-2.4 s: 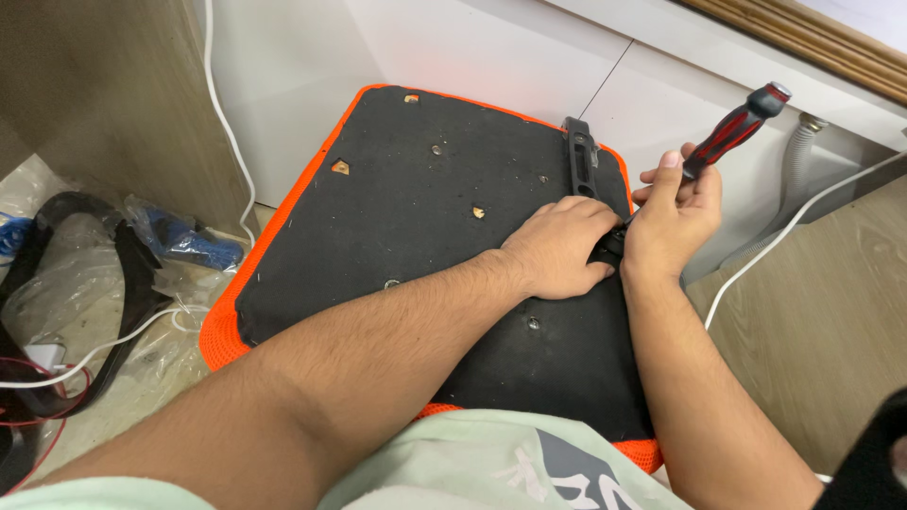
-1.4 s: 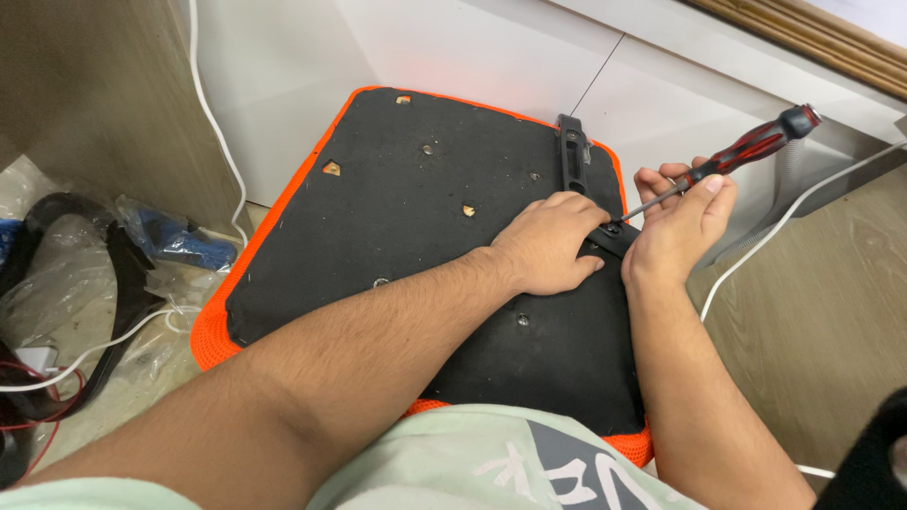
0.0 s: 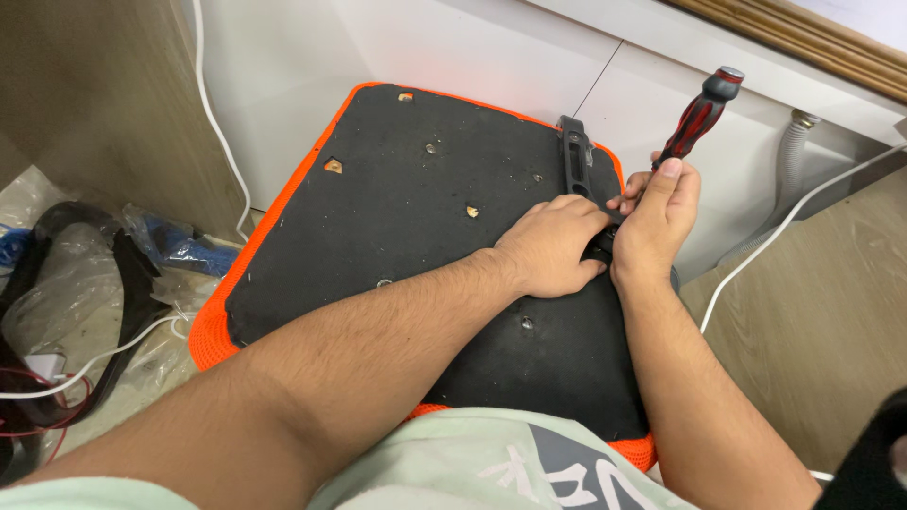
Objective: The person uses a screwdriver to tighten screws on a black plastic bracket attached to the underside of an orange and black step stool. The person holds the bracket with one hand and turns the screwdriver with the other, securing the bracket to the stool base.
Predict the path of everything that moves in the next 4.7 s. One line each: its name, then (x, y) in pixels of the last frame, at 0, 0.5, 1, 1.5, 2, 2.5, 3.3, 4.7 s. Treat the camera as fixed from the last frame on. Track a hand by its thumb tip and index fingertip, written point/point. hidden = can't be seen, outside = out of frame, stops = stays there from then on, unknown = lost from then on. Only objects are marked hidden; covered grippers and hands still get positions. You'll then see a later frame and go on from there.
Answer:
red and black screwdriver: (679, 144) (695, 155) (703, 159) (699, 161) (697, 159) (687, 156) (681, 151) (694, 159)
right hand: (675, 160)/(651, 160) (693, 171)/(662, 167) (687, 171)/(677, 168) (698, 175)/(673, 173) (696, 171)/(669, 169) (687, 168)/(659, 166) (671, 165)/(662, 169) (699, 171)/(668, 164)

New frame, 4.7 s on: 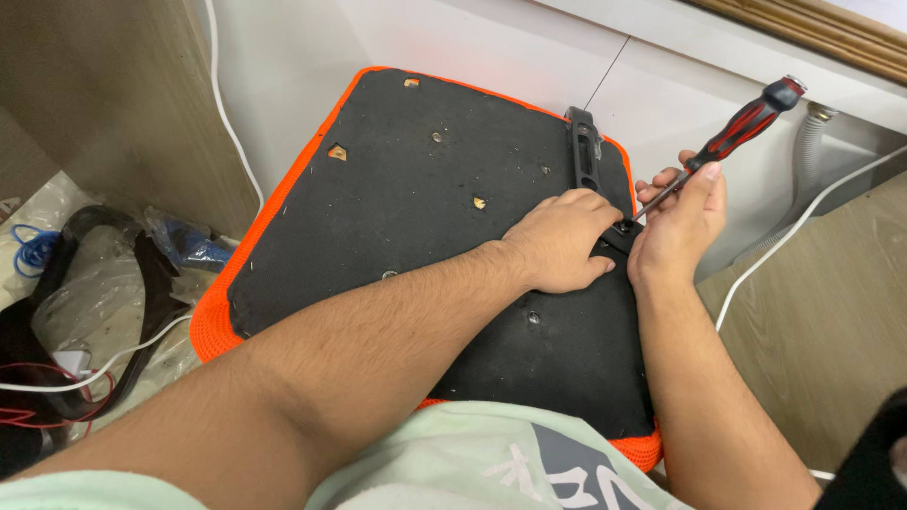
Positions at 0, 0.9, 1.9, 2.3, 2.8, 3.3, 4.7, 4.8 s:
red and black screwdriver: (713, 152) (700, 147) (707, 158) (697, 157) stops
right hand: (718, 164)/(685, 157) (712, 159)/(670, 155) (762, 154)/(688, 146) (799, 94)/(742, 98) (811, 90)/(744, 98) (804, 83)/(737, 92) (816, 66)/(752, 85) (809, 69)/(751, 86)

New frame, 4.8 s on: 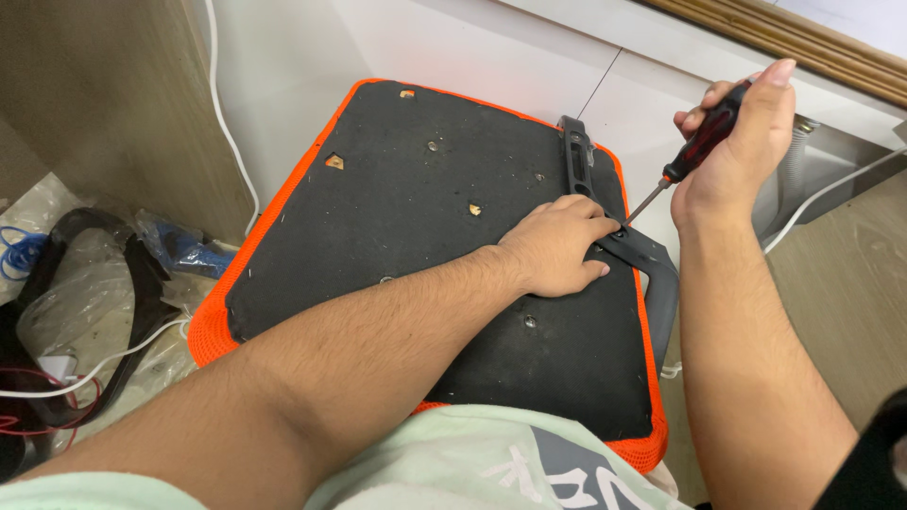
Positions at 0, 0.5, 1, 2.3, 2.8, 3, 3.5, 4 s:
right hand: (795, 82)/(740, 98) (795, 82)/(720, 102) (809, 90)/(736, 94) (809, 92)/(721, 103) (804, 88)/(739, 101) (796, 83)/(727, 89) (794, 71)/(720, 100) (796, 79)/(745, 103)

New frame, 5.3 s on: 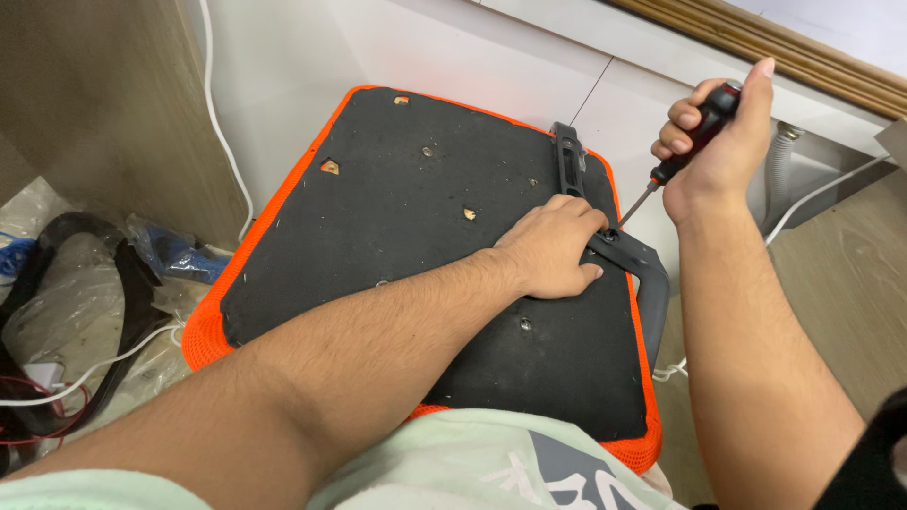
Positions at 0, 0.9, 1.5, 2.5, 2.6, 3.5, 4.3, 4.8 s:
red and black screwdriver: (675, 162) (673, 164) (671, 167) (666, 170) (667, 167) (625, 165) (612, 181) (616, 184)
left hand: (597, 273)/(601, 225) (596, 270)/(600, 224) (596, 271)/(599, 226) (595, 273)/(600, 228) (596, 273)/(600, 227) (611, 206)/(607, 176) (589, 202)/(574, 200) (592, 208)/(575, 207)
right hand: (777, 66)/(707, 108) (741, 59)/(700, 103) (776, 78)/(711, 109) (819, 70)/(712, 108) (827, 74)/(718, 101) (735, 42)/(666, 82) (615, 236)/(631, 240) (618, 230)/(629, 240)

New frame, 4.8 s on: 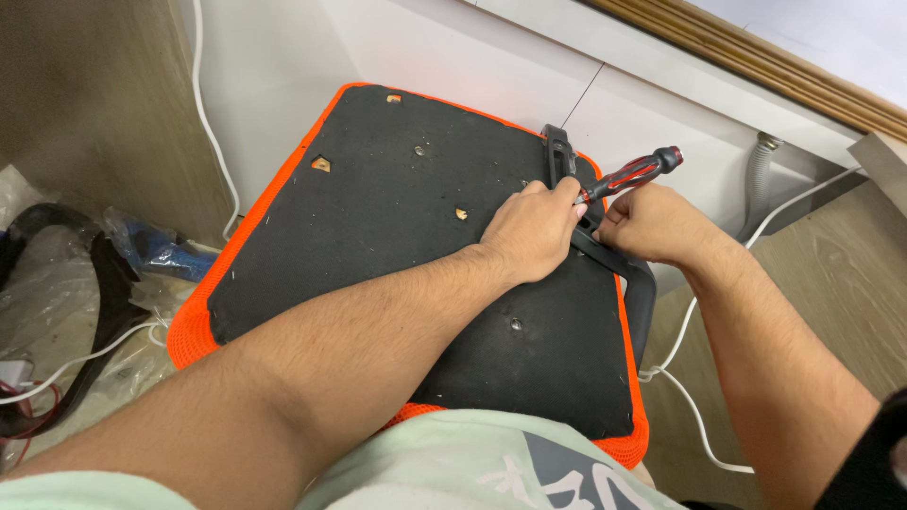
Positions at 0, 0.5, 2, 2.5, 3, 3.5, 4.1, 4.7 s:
red and black screwdriver: (605, 186) (607, 187) (606, 189) (607, 190) (600, 183) (573, 161) (682, 165) (653, 196)
left hand: (582, 209)/(565, 208) (582, 212)/(566, 210) (581, 214)/(565, 213) (583, 213)/(566, 213) (576, 205)/(561, 208) (562, 187)/(550, 197) (577, 257)/(568, 241) (578, 267)/(578, 216)
right hand: (607, 231)/(617, 241) (606, 232)/(615, 231) (613, 219)/(608, 232) (601, 234)/(622, 244) (608, 221)/(615, 231) (601, 151)/(591, 163) (736, 109)/(718, 109) (730, 127)/(669, 166)

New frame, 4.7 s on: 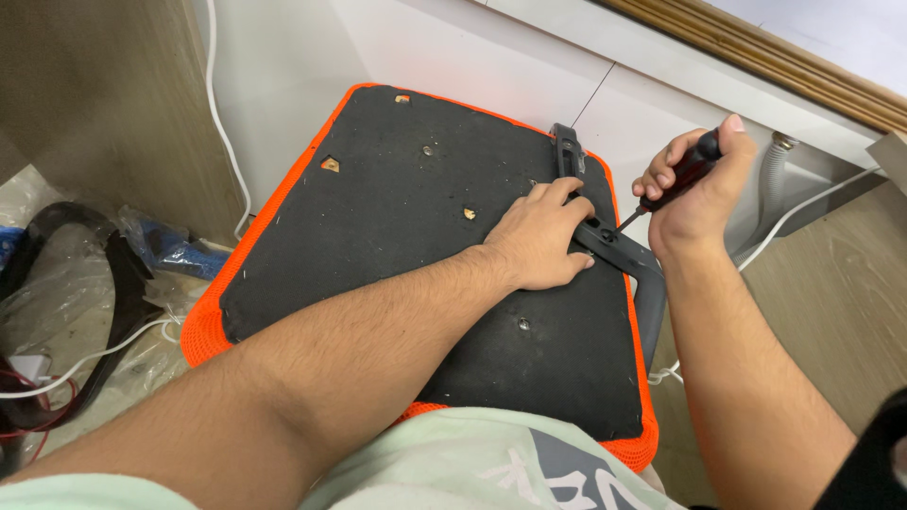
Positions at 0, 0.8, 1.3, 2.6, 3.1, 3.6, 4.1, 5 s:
red and black screwdriver: (663, 193) (686, 170) (679, 182) (672, 186) (672, 188) (666, 197) (669, 204) (664, 205)
left hand: (586, 265)/(587, 213) (576, 251)/(585, 213) (576, 253)/(584, 214) (572, 252)/(585, 213) (583, 258)/(583, 254) stops
right hand: (744, 121)/(681, 161) (789, 98)/(723, 137) (772, 107)/(708, 148) (777, 85)/(718, 143) (787, 97)/(720, 160) (774, 102)/(712, 154) (771, 120)/(713, 167) (763, 127)/(708, 170)

